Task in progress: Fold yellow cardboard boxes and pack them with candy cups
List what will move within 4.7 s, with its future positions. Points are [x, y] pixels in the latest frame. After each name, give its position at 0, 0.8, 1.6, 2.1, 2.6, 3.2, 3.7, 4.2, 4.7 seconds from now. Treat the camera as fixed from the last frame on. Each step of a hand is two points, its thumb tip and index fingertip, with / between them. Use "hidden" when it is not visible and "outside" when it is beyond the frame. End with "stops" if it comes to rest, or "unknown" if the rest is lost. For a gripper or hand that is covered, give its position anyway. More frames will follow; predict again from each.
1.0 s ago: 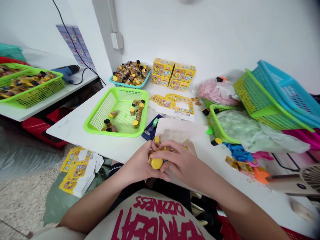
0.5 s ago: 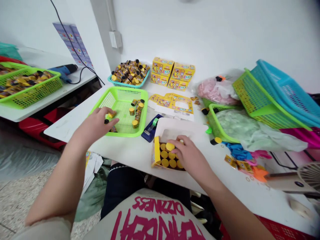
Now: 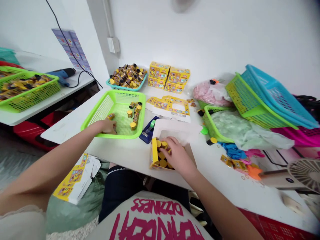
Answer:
small bunch of yellow-lidded candy cups: [107, 128] [150, 142] [167, 146] [168, 169] [180, 150] [180, 145] [174, 143] [182, 146] [182, 146]
handful of yellow-lidded candy cups: [135, 111] [135, 111] [135, 111] [135, 111] [135, 111] [135, 111] [133, 108] [126, 121] [124, 128]
left hand: [117, 136]/[116, 130] [160, 151]/[157, 135] [164, 153]/[158, 139] [172, 184]/[176, 158] [139, 135]/[124, 120] [116, 114]/[107, 104] [134, 114]/[132, 102] [133, 119]/[132, 117] [123, 137]/[130, 127]
right hand: [163, 148]/[160, 142] [175, 150]/[175, 139] [178, 152]/[176, 142] [170, 178]/[160, 160] [188, 151]/[178, 148] [179, 151]/[184, 143] [170, 146]/[179, 148] [200, 157]/[206, 161] [198, 160]/[200, 164]

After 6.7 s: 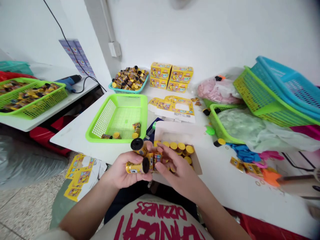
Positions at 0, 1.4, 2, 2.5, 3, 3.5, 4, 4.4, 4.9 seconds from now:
handful of yellow-lidded candy cups: [143, 159] [162, 156] [166, 159] [175, 156] [184, 162] [185, 155] [180, 157] stops
bunch of yellow-lidded candy cups: [127, 133] [127, 133] [127, 133] [127, 133] [127, 133] [127, 133] [126, 133] [133, 131] [134, 130]
left hand: [141, 160]/[148, 148] [174, 157]/[170, 147] [168, 166]/[163, 156] [171, 163]/[174, 150] [182, 168]/[190, 161] [186, 159]/[203, 147] [128, 128]/[122, 125] [138, 139]/[141, 124] [138, 138]/[140, 130]
right hand: [159, 164]/[157, 145] [176, 155]/[171, 152] [180, 156]/[177, 148] [202, 161]/[198, 147] [192, 161]/[193, 153] [191, 162]/[190, 156] [211, 172]/[211, 170] [205, 171]/[204, 169] [200, 172]/[199, 170]

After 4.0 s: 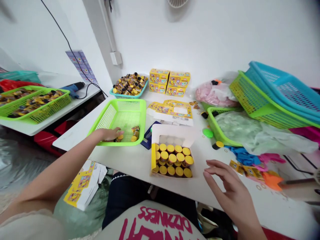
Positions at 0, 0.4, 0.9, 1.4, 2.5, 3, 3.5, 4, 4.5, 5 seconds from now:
bunch of yellow-lidded candy cups: [125, 136] [132, 134] [133, 133] [128, 127] [142, 148] [144, 156] [137, 156] [146, 166] [157, 172] [167, 171]
left hand: [126, 131]/[121, 129] [136, 142]/[140, 127] [136, 141]/[138, 133] [135, 128]/[134, 122] [146, 148]/[142, 143] [147, 157]/[144, 148] [140, 158]/[141, 142] [146, 179]/[151, 148] [162, 184]/[157, 167] [167, 173]/[176, 164]
right hand: [206, 174]/[206, 172] [200, 173]/[199, 171] [195, 174]/[194, 172] [212, 179]/[213, 175] [176, 165]/[178, 156] [159, 173]/[159, 158] [160, 170]/[161, 157] [160, 173]/[159, 155] [174, 176]/[173, 163] [177, 167]/[172, 165]

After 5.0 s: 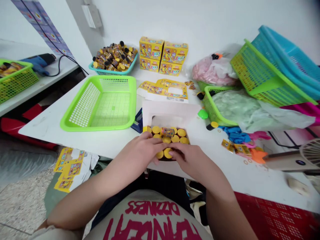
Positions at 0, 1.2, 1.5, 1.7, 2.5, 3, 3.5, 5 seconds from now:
yellow cardboard candy box: [166, 140] [166, 140] [166, 140] [166, 140] [168, 140] [168, 140] [168, 140] [175, 141]
bunch of yellow-lidded candy cups: [161, 153] [170, 147] [170, 150] [169, 149] [164, 150] [164, 150] hidden hidden
single yellow-lidded candy cup: hidden [203, 146] [208, 145] [197, 151] [192, 150] [199, 145] [220, 149] hidden
left hand: [160, 156]/[171, 146] [174, 145]/[175, 135] [179, 155]/[180, 147] [174, 151]/[178, 145] [150, 161]/[148, 136] [155, 163]/[161, 149] [186, 151]/[186, 153] [159, 157]/[154, 127]
right hand: [172, 149]/[166, 148] [202, 149]/[200, 132] [209, 149]/[210, 137] [199, 152]/[194, 142] [193, 155]/[184, 150] [202, 147]/[195, 140] [221, 154]/[225, 145] [189, 155]/[199, 130]

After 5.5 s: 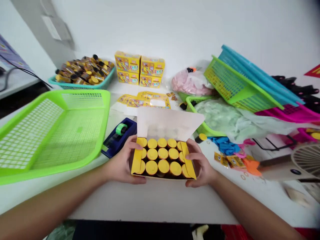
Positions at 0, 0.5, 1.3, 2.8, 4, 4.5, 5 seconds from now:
right hand: [184, 184]/[187, 160] [184, 187]/[182, 168] [185, 180]/[184, 169] [185, 182]/[184, 178] [180, 183]/[184, 162] [260, 209]/[255, 194] [312, 191]/[319, 188]

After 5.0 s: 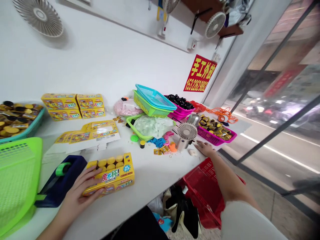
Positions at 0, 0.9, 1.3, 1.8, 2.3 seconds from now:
smartphone in a pale case: [201, 146] [219, 152] [222, 194] [220, 195] [218, 195]
right hand: [197, 146]/[199, 143] [214, 151]/[213, 150] [228, 193]/[217, 186] [229, 199]/[216, 189] [225, 194]/[213, 189]

